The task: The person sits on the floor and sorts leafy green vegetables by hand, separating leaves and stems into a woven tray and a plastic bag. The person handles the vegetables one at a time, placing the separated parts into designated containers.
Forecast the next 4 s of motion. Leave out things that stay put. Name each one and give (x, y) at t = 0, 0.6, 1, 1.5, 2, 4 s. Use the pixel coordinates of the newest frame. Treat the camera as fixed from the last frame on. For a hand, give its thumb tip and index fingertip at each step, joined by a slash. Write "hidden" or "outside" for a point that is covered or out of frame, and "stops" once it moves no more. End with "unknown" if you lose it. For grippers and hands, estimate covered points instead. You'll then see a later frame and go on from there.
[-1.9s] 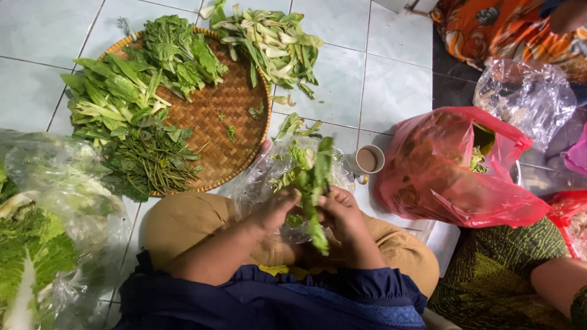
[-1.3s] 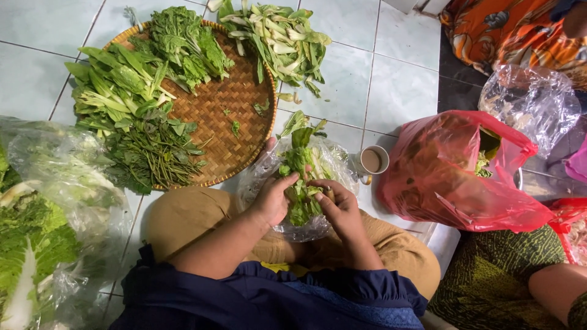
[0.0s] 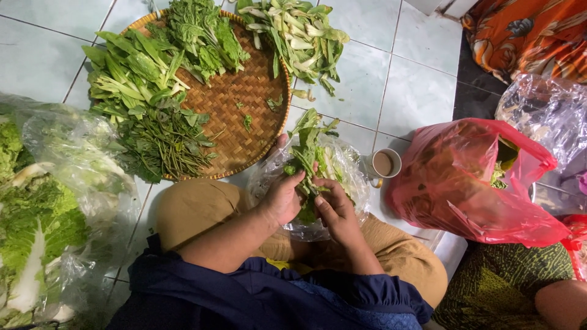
bunch of leafy greens: (307, 158) (297, 151) (272, 128) (253, 100) (230, 39) hidden
left hand: (305, 168)/(310, 163) (304, 169)/(306, 172) (284, 147)/(284, 147) (262, 111)/(269, 108) (217, 98)/(207, 85) (278, 99)/(279, 97)
right hand: (318, 199)/(315, 180) (330, 186)/(327, 174) (333, 194)/(335, 167) (332, 189)/(329, 178) (323, 183)/(323, 167) unknown

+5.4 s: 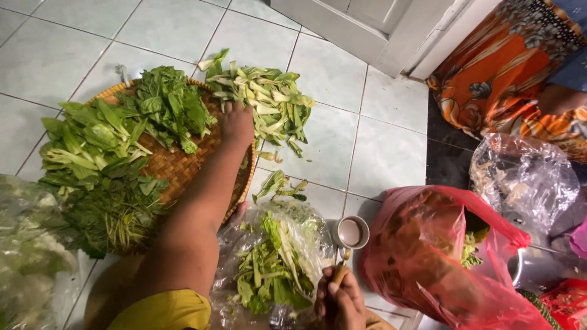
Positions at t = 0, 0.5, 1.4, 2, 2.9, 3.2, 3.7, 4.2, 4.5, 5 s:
broad-leaved bok choy sprig: hidden hidden (305, 198) (296, 277) (249, 259) (247, 265) (245, 266) (247, 266) stops
small wooden-handled knife: (341, 270) (343, 280) (339, 294) (323, 302) (257, 316) (269, 301) (252, 309) (252, 301) (257, 292) hidden
left hand: (246, 123)/(249, 111) (282, 126)/(270, 105) (248, 224)/(258, 240) (260, 313)/(261, 291) (254, 274)/(254, 271) (250, 276)/(247, 278) (246, 276)/(248, 277) (250, 277)/(252, 279) (253, 281)/(253, 283) (251, 276)/(252, 278)
right hand: (331, 285)/(325, 276) (334, 294)/(328, 281) (318, 296)/(315, 291) (302, 292)/(311, 300) (243, 321)/(245, 318) (269, 308)/(268, 292) (256, 322)/(251, 294) (254, 315)/(256, 292) (260, 308)/(266, 286) (316, 290)/(323, 268)

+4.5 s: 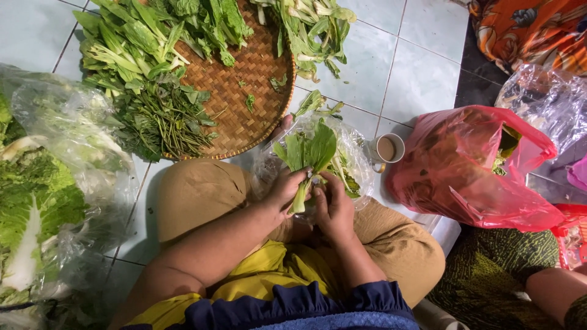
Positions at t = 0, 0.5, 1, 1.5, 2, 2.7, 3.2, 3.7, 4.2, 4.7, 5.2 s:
broad-leaved bok choy sprig: (307, 160) (306, 158) (279, 151) (304, 201) (277, 189) (261, 158) (261, 158) (258, 161) (261, 154) (276, 154) (291, 144)
light gray cloth: hidden hidden hidden hidden outside (518, 180) outside (532, 13) (377, 80) stops
left hand: (310, 170)/(309, 173) (309, 165)/(306, 170) (299, 158)/(295, 153) (319, 192)/(320, 184) (299, 175)/(301, 167) (282, 139)/(269, 140) (283, 142)/(274, 140) (281, 150)/(278, 148) (290, 148)/(279, 144) (299, 154)/(291, 149) (302, 169)/(307, 155)
right hand: (317, 192)/(323, 173) (371, 175)/(381, 155) (345, 184)/(344, 160) (331, 184)/(334, 159) (331, 186)/(338, 161) (505, 188)/(543, 199) outside outside (423, 88)/(424, 92) (309, 197)/(321, 170) (316, 187)/(315, 191)

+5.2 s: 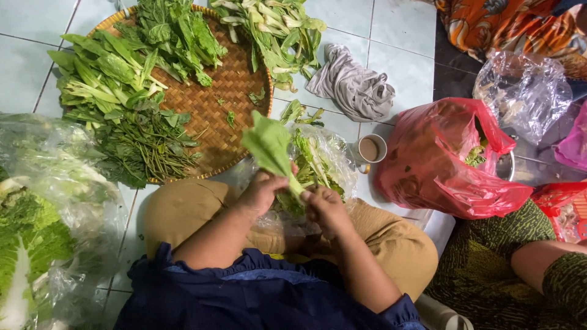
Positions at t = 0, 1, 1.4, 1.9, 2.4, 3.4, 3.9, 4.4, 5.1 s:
broad-leaved bok choy sprig: (274, 154) (256, 154) (267, 162) (265, 161) (263, 172) (249, 167) (256, 170) (251, 174) (244, 160)
left hand: (287, 178)/(292, 163) (287, 166)/(285, 161) (292, 176)/(264, 133) (295, 179)/(262, 135) (293, 183)/(251, 138) (283, 169)/(270, 139) (285, 171)/(279, 171) (291, 177)/(285, 175) (274, 164)/(276, 160)
right hand: (303, 194)/(303, 198) (312, 191)/(308, 167) (306, 193)/(308, 166) (307, 191)/(303, 171) (312, 186)/(308, 169) (309, 193)/(304, 179) (297, 199)/(305, 170) (301, 192)/(309, 164) (317, 186)/(317, 171)

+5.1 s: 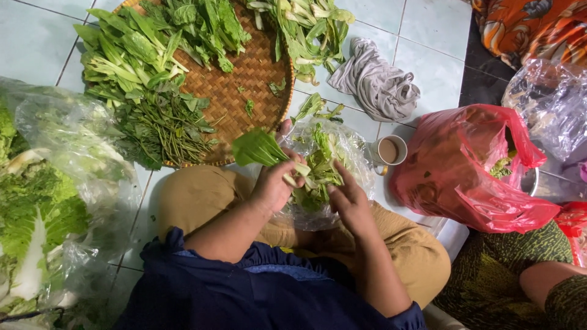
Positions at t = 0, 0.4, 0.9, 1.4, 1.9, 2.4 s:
broad-leaved bok choy sprig: (265, 152) (264, 154) (271, 156) (276, 153) (280, 164) (272, 155)
left hand: (295, 159)/(297, 155) (285, 151)/(291, 130) (291, 159)/(292, 146) (301, 161)/(288, 126) (311, 172)/(308, 167) (306, 163)/(299, 137)
right hand: (335, 185)/(336, 169) (309, 200)/(303, 177) (317, 197)/(309, 183) (327, 192)/(323, 173) (325, 192)/(321, 172) (334, 182)/(332, 168)

